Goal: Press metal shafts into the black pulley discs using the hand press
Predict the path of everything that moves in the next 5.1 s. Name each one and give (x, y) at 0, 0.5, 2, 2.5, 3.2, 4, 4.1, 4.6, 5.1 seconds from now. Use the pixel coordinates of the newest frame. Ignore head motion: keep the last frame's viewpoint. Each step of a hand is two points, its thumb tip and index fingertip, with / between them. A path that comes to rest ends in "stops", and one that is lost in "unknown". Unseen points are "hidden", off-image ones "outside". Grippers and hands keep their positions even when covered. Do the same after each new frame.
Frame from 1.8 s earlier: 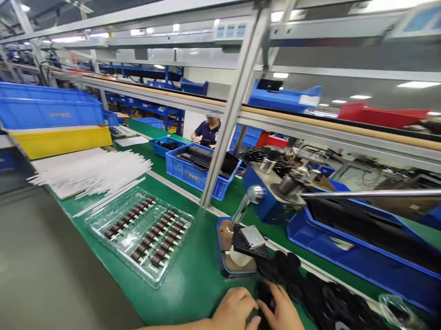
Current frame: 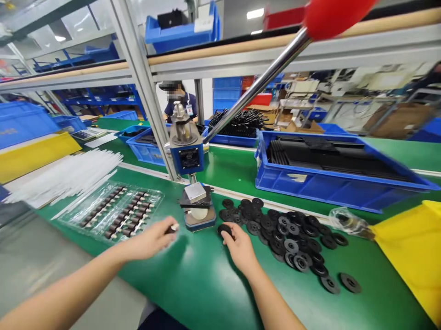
black pulley disc: (225, 232) (229, 233) (221, 237) (220, 238) (218, 233) (210, 224) (210, 225) (216, 234) (221, 241)
metal shaft with dark roller: (171, 229) (218, 241) (216, 239) (216, 241) (211, 237) (205, 229) (205, 230) (209, 238) (212, 242)
black pulley disc with hub: hidden hidden hidden (284, 234) (244, 238) (232, 242) (232, 242) (233, 239) (232, 238)
left hand: (176, 233)/(176, 232) (226, 245)/(224, 240) (225, 244)/(221, 240) (224, 246)/(223, 242) (221, 240)/(221, 239) (214, 229)/(214, 229) (215, 231)/(215, 229) (221, 240)/(221, 238) (221, 247)/(225, 243)
right hand: (223, 232)/(222, 225) (229, 233)/(228, 227) (244, 239)/(247, 222) (282, 229)/(284, 229) (246, 239)/(251, 227) outside/(168, 300) outside/(157, 316) (232, 244)/(236, 235) (230, 245)/(234, 232)

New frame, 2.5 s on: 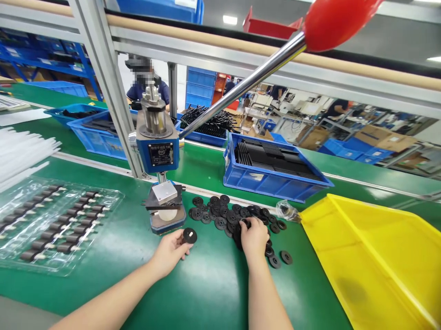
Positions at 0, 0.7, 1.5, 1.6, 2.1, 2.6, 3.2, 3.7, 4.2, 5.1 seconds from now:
black pulley disc: (189, 237) (188, 232) (180, 223) (179, 224) (186, 233) (191, 239) (191, 243) stops
metal shaft with dark roller: (185, 240) (181, 236) (174, 229) (174, 230) (178, 238) (181, 242) (183, 244) (182, 245) stops
black pulley disc with hub: (245, 225) (213, 234) (201, 239) (201, 239) (201, 235) (202, 235) (194, 242) stops
left hand: (194, 243)/(192, 239) (191, 238)/(190, 237) (184, 228)/(184, 228) (185, 230)/(184, 228) (190, 239)/(190, 236) (191, 245)/(195, 241) (192, 247)/(199, 240) (192, 248)/(199, 242) (191, 246)/(199, 242) (192, 248)/(197, 246)
right hand: (243, 220)/(245, 220) (214, 234)/(219, 222) outside/(127, 317) outside (200, 240)/(204, 231) (199, 243)/(204, 229) (192, 252)/(195, 237) (192, 253)/(194, 239) (192, 250)/(193, 238) (190, 249)/(193, 237)

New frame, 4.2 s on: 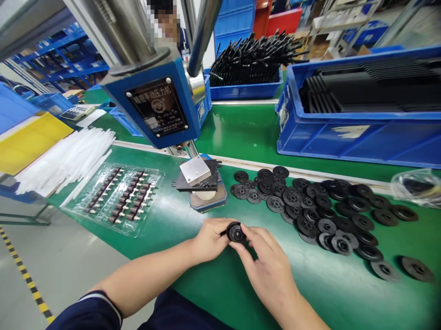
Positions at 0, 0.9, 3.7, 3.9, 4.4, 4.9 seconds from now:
press lever with red knob: (203, 29) (203, 29) hidden (318, 139) (300, 151) (300, 143)
black pulley disc: (234, 231) (236, 231) (181, 157) stops
left hand: (237, 232)/(248, 230) (239, 235)/(245, 232) (190, 164)/(195, 163) (189, 164)/(194, 164) (190, 164)/(195, 161) (193, 165)/(193, 162)

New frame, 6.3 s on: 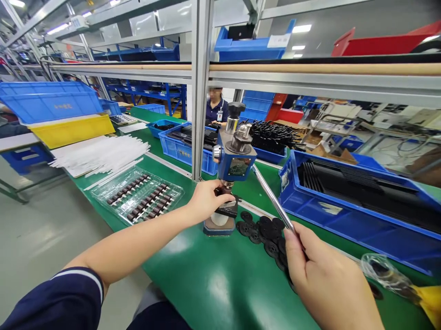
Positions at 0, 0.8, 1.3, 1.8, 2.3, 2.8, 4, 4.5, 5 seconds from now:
press lever with red knob: (278, 207) (274, 209) (276, 216) (256, 135) stops
black pulley disc: (223, 191) (222, 191) (223, 192) (251, 256) (241, 257) stops
metal shaft with dark roller: hidden hidden hidden (239, 250) (232, 256) (232, 257) (235, 259) (235, 258) (233, 255)
black pulley disc with hub: hidden hidden hidden (256, 257) (244, 259) stops
left hand: (233, 196)/(228, 194) (233, 198)/(226, 194) (233, 197)/(224, 193) (248, 256)/(245, 249) (239, 264)/(242, 255) (242, 267)/(244, 257) (235, 256)/(248, 253) (238, 258)/(249, 256) (240, 260)/(248, 255)
right hand: (286, 234)/(285, 223) (282, 236)/(281, 226) (291, 241)/(288, 230) (295, 258)/(298, 238) (236, 263)/(243, 247) (235, 265)/(244, 250) (249, 265)/(248, 261) (255, 262)/(252, 255) (238, 268)/(246, 248)

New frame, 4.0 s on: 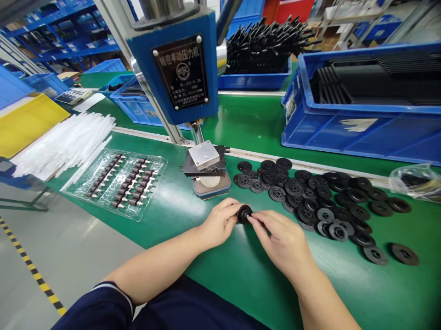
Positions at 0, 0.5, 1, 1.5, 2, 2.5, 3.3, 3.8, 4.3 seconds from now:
black pulley disc: (243, 214) (244, 215) (242, 214) (276, 203) outside hidden hidden hidden hidden
metal shaft with dark roller: (236, 217) (236, 217) (233, 215) (265, 206) outside hidden hidden hidden hidden
black pulley disc with hub: (247, 214) (246, 216) (244, 215) (280, 201) outside hidden hidden hidden hidden
left hand: (237, 215)/(251, 208) (240, 216)/(252, 211) (241, 218)/(251, 211) (244, 221)/(246, 203) (242, 222)/(247, 214) (246, 225)/(249, 217) (243, 220)/(247, 208) (229, 204)/(239, 199) (236, 208)/(240, 204)
right hand: (253, 221)/(251, 218) (259, 217)/(254, 211) (241, 227)/(246, 204) (271, 213)/(275, 199) outside unknown

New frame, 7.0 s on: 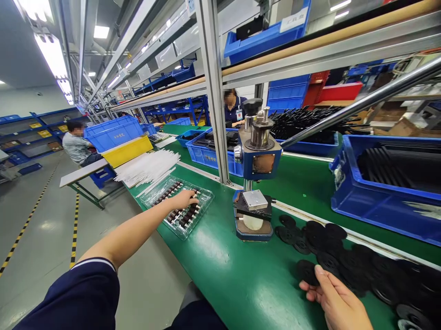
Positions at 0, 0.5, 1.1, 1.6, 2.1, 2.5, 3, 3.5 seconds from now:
black pulley disc: (308, 272) (300, 271) (291, 269) (284, 261) (283, 262) (278, 262) (275, 256) (273, 253)
metal shaft with dark roller: (195, 195) (199, 205) (277, 270) (274, 268) (273, 266) (270, 265) (268, 260) (263, 254)
left hand: (200, 202)/(193, 202) (207, 212)/(206, 209) (285, 284)/(282, 274) (283, 276)/(285, 274) (282, 273)/(282, 269) (283, 272)/(280, 271) (279, 266)/(273, 260) (278, 262)/(277, 261)
right hand: (312, 267)/(306, 270) (300, 269)/(297, 268) (292, 273)/(291, 259) (289, 284)/(282, 256) (288, 291)/(283, 257) (284, 290)/(278, 258) (375, 296)/(379, 287) (317, 274)/(327, 267)

